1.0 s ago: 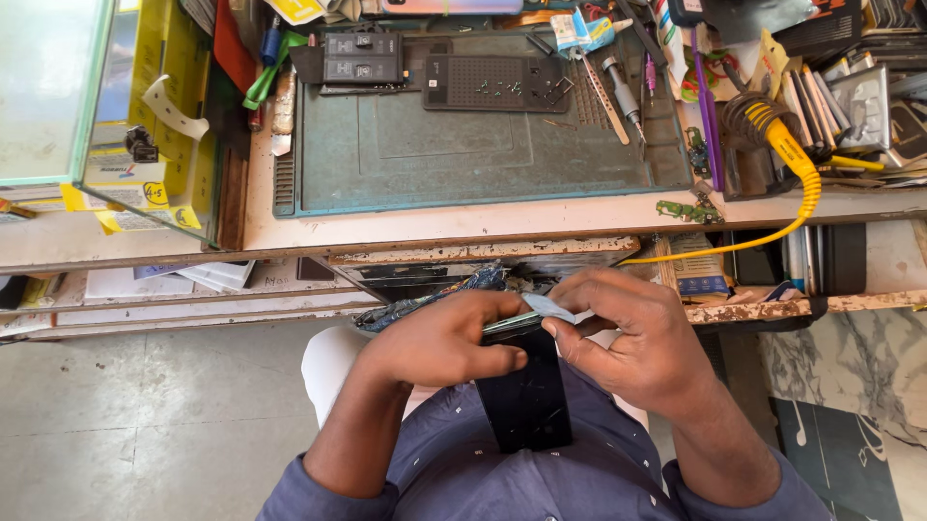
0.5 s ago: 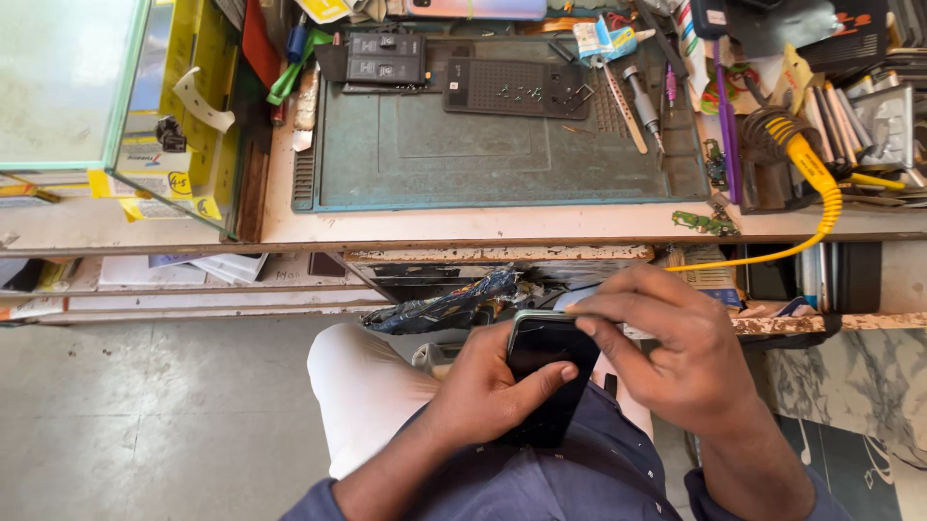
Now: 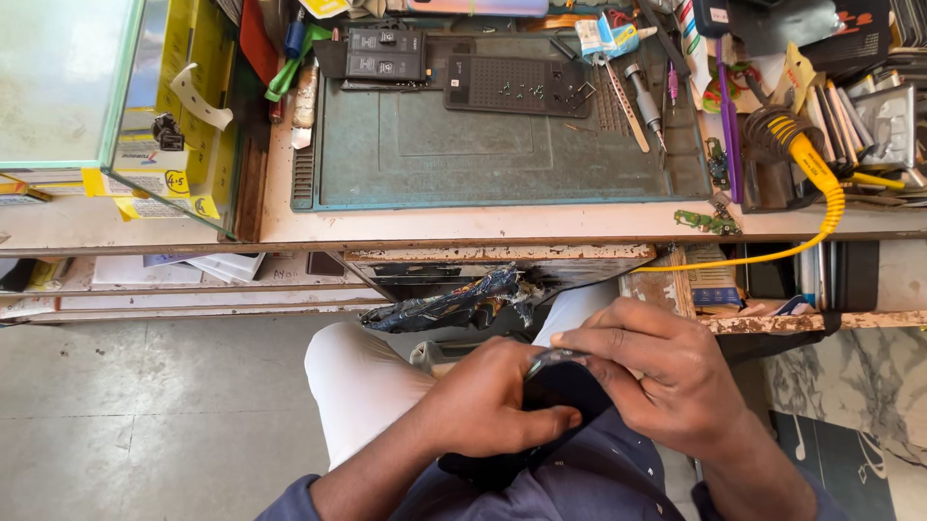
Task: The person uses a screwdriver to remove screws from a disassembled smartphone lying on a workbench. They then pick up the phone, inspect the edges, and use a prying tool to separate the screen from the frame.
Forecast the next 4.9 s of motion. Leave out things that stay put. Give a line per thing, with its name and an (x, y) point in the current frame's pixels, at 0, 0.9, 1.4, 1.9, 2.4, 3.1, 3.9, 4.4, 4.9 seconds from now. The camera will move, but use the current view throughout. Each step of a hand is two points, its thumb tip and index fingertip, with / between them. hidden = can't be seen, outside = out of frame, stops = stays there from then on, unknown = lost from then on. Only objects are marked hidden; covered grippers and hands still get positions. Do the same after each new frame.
green-edged smartphone with black screen: (533, 417) (531, 422) (480, 376) (511, 392) (527, 386) (532, 397) (560, 420) (543, 398) (511, 357)
thin grey prying card: (566, 352) (567, 375) (556, 373) (540, 353) (541, 325) (580, 328) (538, 340) (549, 262) hidden
left hand: (570, 425)/(563, 400) (384, 374)/(519, 377) (444, 355)/(456, 335) (502, 387)/(507, 380) (517, 386)/(504, 389) (541, 400)/(538, 383) (567, 421)/(555, 403) (549, 397)/(545, 381) (505, 348)/(507, 334)
right hand: (593, 362)/(567, 338) (597, 380)/(583, 360) (557, 383)/(548, 361) (538, 364)/(531, 336) (542, 345)/(546, 319) (564, 347)/(571, 325) (589, 369)/(540, 336) (563, 281)/(559, 246) (622, 217)/(610, 179)

